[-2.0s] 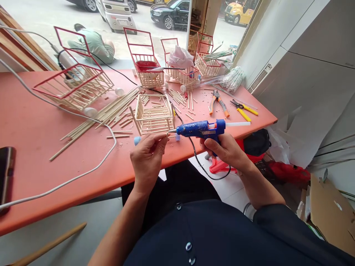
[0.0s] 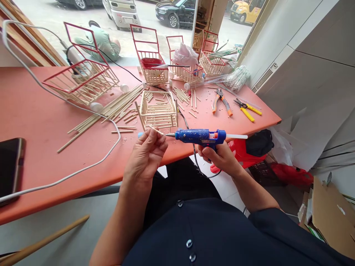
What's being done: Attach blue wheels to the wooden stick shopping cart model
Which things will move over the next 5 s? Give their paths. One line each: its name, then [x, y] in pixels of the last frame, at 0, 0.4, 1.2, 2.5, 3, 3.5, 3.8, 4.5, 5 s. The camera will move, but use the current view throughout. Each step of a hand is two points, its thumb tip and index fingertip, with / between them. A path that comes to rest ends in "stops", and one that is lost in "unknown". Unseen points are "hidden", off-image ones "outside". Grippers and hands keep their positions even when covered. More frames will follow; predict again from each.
blue hot glue gun: [204, 137] [204, 138] [205, 138] [222, 105] [225, 105] stops
short wooden stick: [156, 131] [158, 130] hidden [162, 121] stops
left hand: [159, 130]/[155, 135] [162, 124]/[157, 135] unknown
right hand: [199, 148]/[201, 153] [198, 148]/[203, 155] [200, 148]/[203, 153] [217, 108]/[223, 100] [175, 108]/[170, 102] [170, 107]/[170, 110] stops

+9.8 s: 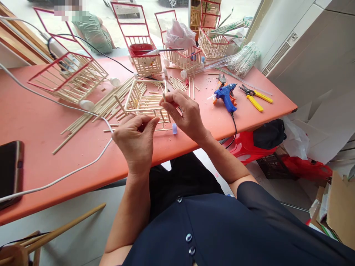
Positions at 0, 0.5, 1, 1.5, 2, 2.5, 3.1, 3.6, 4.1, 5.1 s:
left hand: [156, 117]/[157, 120] [156, 117]/[157, 121] [155, 116]/[157, 121] [156, 117]/[157, 119] [156, 117]/[157, 119] [134, 116]/[132, 112] [136, 114]/[120, 95] [131, 111]/[103, 86] [154, 110]/[154, 97] [150, 106]/[156, 101]
right hand: [162, 100]/[161, 106] [162, 101]/[161, 106] [162, 102]/[163, 109] [161, 101]/[163, 108] [160, 101]/[164, 108] [162, 98]/[164, 107] [165, 93]/[166, 103] [165, 94]/[163, 98] [166, 95]/[163, 101] [170, 103]/[171, 79]

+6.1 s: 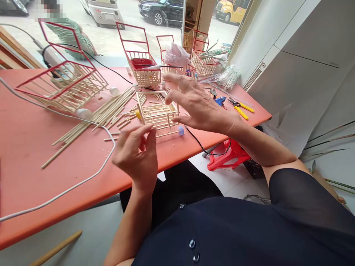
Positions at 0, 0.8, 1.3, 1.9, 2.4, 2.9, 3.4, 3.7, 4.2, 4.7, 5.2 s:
unpainted wooden stick cart with blue wheels: [157, 115] [157, 115] [163, 111] [162, 112] stops
left hand: [151, 126]/[153, 124] [148, 106]/[148, 93] [161, 116]/[161, 115] [160, 115]/[159, 118] [160, 115]/[160, 117] [158, 116]/[159, 116] [154, 110]/[155, 108] [160, 112]/[159, 104] [161, 114]/[158, 100] [158, 115]/[156, 104] [159, 117]/[157, 106]
right hand: [171, 118]/[166, 102] [179, 128]/[173, 128] [175, 129]/[169, 129] [171, 128]/[167, 128] [168, 129]/[166, 127] [165, 128]/[167, 126] [164, 124]/[164, 127] [167, 120]/[169, 128] [169, 118]/[172, 127] stops

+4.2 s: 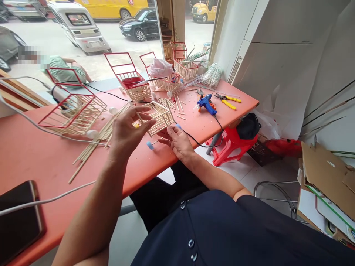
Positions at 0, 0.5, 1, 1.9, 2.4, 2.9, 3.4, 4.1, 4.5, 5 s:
left hand: [154, 120]/[150, 109] [152, 122]/[148, 113] [153, 123]/[149, 114] [153, 123]/[150, 114] [151, 123]/[148, 115] [153, 125]/[150, 119] [153, 124]/[151, 126] [153, 123]/[151, 124] [154, 123]/[151, 124] [155, 121]/[150, 122]
right hand: [162, 122]/[166, 129] [162, 122]/[165, 129] [161, 122]/[164, 129] [164, 124]/[163, 129] [176, 112]/[174, 109] [162, 120]/[163, 120] [160, 119]/[165, 122] [161, 120]/[160, 117] [157, 123]/[159, 121] [157, 121]/[161, 122]

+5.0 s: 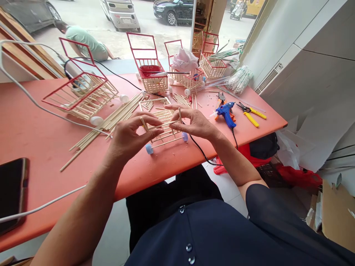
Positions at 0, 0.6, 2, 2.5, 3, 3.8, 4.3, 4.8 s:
unpainted wooden stick cart with blue wheels: [162, 122] [179, 91] [197, 75] [226, 57] [165, 97] [158, 126] [163, 125] [165, 125]
left hand: [165, 127]/[159, 125] [102, 95]/[106, 94] [81, 97]/[81, 100] unknown
right hand: [167, 127]/[172, 127] [193, 98]/[197, 99] [220, 81]/[219, 85] [246, 64]/[247, 67] [186, 99]/[189, 103] [167, 135]/[168, 130] [182, 123]/[181, 127] [180, 122]/[177, 126]

